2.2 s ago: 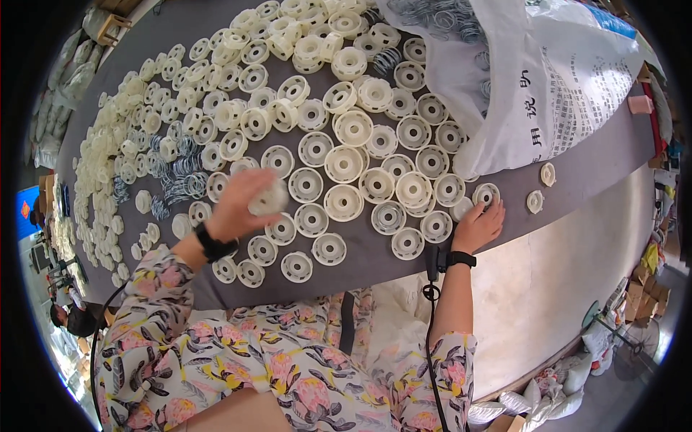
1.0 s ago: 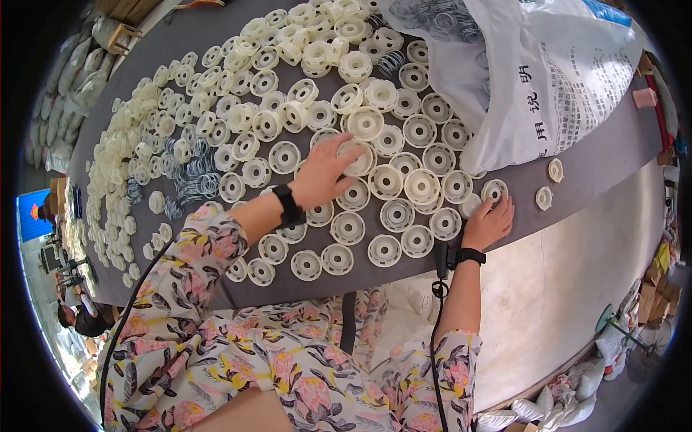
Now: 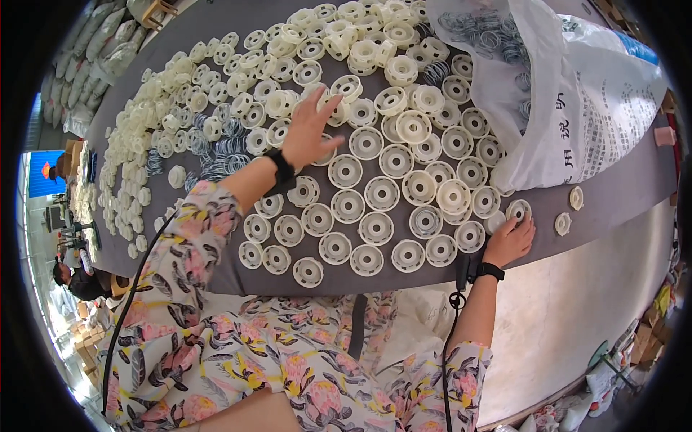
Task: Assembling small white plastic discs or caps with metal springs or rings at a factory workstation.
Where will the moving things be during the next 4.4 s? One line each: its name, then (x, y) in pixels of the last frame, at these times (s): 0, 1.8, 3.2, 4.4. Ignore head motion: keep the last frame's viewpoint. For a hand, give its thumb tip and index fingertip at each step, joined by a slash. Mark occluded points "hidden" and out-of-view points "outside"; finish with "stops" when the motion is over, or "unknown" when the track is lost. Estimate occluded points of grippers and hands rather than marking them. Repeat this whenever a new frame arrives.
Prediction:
white plastic disc: hidden hidden (274, 156) (283, 141)
left hand: (341, 136)/(337, 102) (316, 113)/(322, 84) (274, 93)/(265, 76) (274, 148)/(281, 126)

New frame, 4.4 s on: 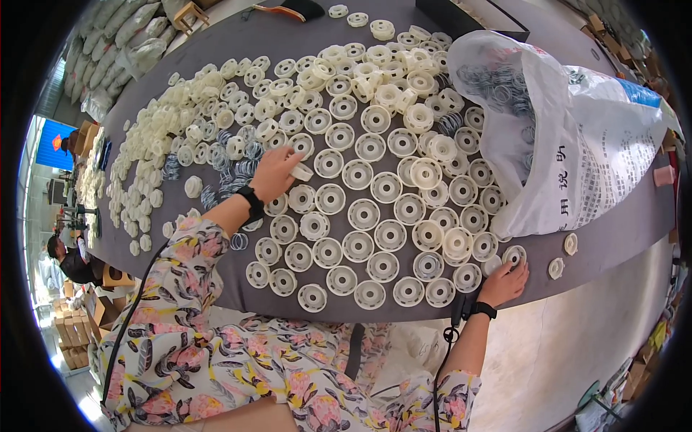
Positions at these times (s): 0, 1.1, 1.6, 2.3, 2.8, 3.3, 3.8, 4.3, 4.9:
white plastic disc: (267, 130) (265, 117) (388, 156) (393, 157) stops
white plastic disc: hidden hidden (275, 106) (275, 106) (284, 102) (270, 124) hidden hidden hidden
left hand: (293, 177)/(302, 157) (259, 113)/(256, 107) (370, 142)/(367, 132) (272, 129)/(273, 123) (285, 121)/(280, 110) (280, 138)/(274, 121) (278, 132)/(278, 123) (255, 153)/(253, 139) (216, 169)/(223, 160)

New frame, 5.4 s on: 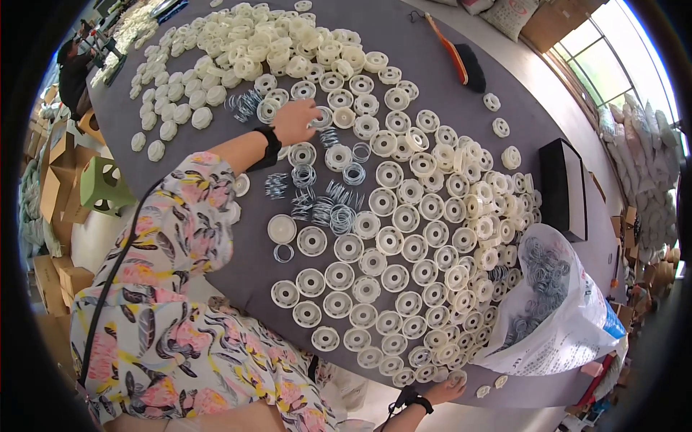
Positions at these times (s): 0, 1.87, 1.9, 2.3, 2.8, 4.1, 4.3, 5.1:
bunch of metal springs: (354, 173) (358, 175) (357, 173) (356, 171) (396, 310) (359, 303) (352, 305) (376, 322)
left hand: (312, 128)/(318, 117) (356, 185)/(361, 172) (356, 179)/(360, 166) (352, 178)/(354, 158) (387, 317)/(404, 292) (356, 293)/(346, 292) (349, 295)/(343, 302) (358, 286)/(357, 261)
right hand: (453, 380)/(463, 379) (440, 380)/(445, 387) (440, 380)/(445, 387) (439, 379)/(446, 387) (410, 313)/(413, 295) (349, 303)/(358, 295) (352, 305)/(355, 296) (381, 309)/(382, 299)

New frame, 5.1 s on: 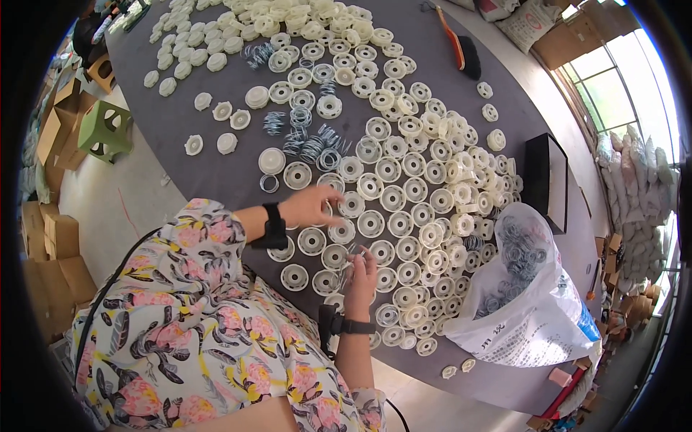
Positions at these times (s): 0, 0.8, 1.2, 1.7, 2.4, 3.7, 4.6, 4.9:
bunch of metal springs: (351, 266) (332, 255) (326, 252) (333, 248) (360, 260) hidden hidden hidden
bunch of metal springs: (275, 123) (275, 123) (275, 123) (275, 123) (275, 123) (275, 123) (281, 119) (284, 164)
left hand: (339, 225)/(342, 203) (323, 243)/(330, 221) (319, 250)/(325, 239) (327, 252)/(331, 237) (345, 207)/(349, 188) (291, 219)/(302, 212) (285, 119)/(282, 109) (280, 180)/(278, 173)
right hand: (358, 255)/(360, 247) (347, 244)/(343, 236) (336, 247)/(337, 236) (346, 249)/(333, 246) (354, 262)/(366, 258) (310, 238)/(314, 220) (330, 253)/(340, 237) (322, 237)/(326, 223)

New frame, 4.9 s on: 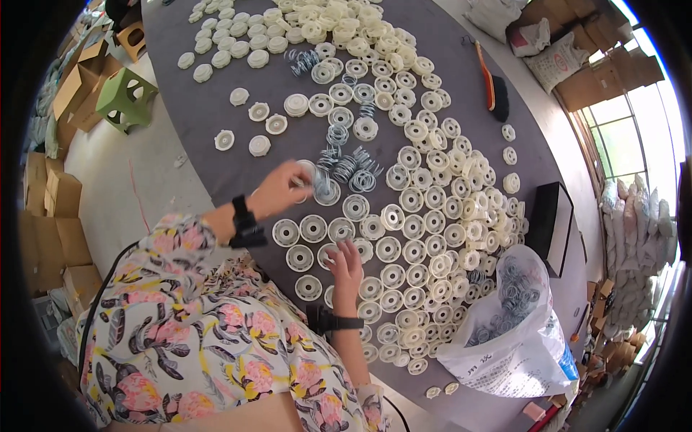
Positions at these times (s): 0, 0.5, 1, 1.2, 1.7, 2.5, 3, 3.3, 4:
bunch of metal springs: (319, 180) (322, 263) (350, 276) (332, 276) (327, 279) (335, 280) (342, 294) (330, 278) (355, 279)
left hand: (310, 193)/(307, 185) (316, 275)/(322, 252) (286, 246)/(285, 219) (309, 271)/(316, 241) (325, 283)/(324, 271) (332, 271)/(321, 266) (321, 240)/(313, 243) (320, 278)/(322, 259) (312, 245)/(289, 259)
right hand: (341, 253)/(345, 240) (338, 258)/(330, 257) (365, 268)/(357, 269) (347, 264)/(340, 264) (344, 267)/(338, 269) (342, 272)/(343, 274) (356, 275)/(354, 263) (340, 272)/(336, 260) (344, 272)/(364, 261)

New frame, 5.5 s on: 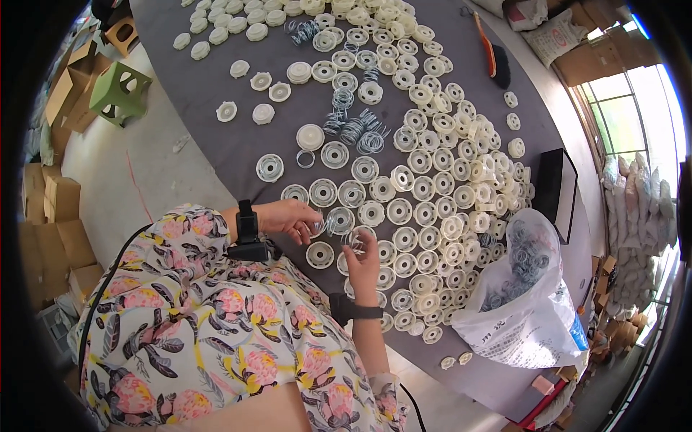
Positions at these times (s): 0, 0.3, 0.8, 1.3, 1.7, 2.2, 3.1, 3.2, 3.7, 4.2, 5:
bunch of metal springs: (353, 240) (315, 229) (306, 243) (308, 230) (293, 227) hidden hidden hidden hidden hidden hidden
bunch of metal springs: (371, 143) (371, 143) (371, 143) (371, 143) (371, 143) (371, 143) (378, 141) (386, 147) (369, 280) (375, 296) (386, 303)
left hand: (319, 211)/(320, 227) (309, 221)/(309, 227) (296, 248)/(307, 239) (307, 243)/(315, 225) (280, 237)/(286, 227) (354, 250)/(353, 244) (366, 145)/(367, 123) (373, 150)/(370, 126) (358, 284)/(360, 265) (377, 276)/(351, 297) (368, 222)/(384, 210)
right hand: (342, 248)/(357, 230) (314, 248)/(330, 229) (312, 248)/(314, 238) (324, 273)/(342, 262) (322, 268)/(338, 259) (345, 281)/(356, 276) (402, 298)/(404, 290) (399, 296)/(402, 288) (376, 265)/(372, 260) (390, 280)/(385, 282) (396, 293)/(390, 292)

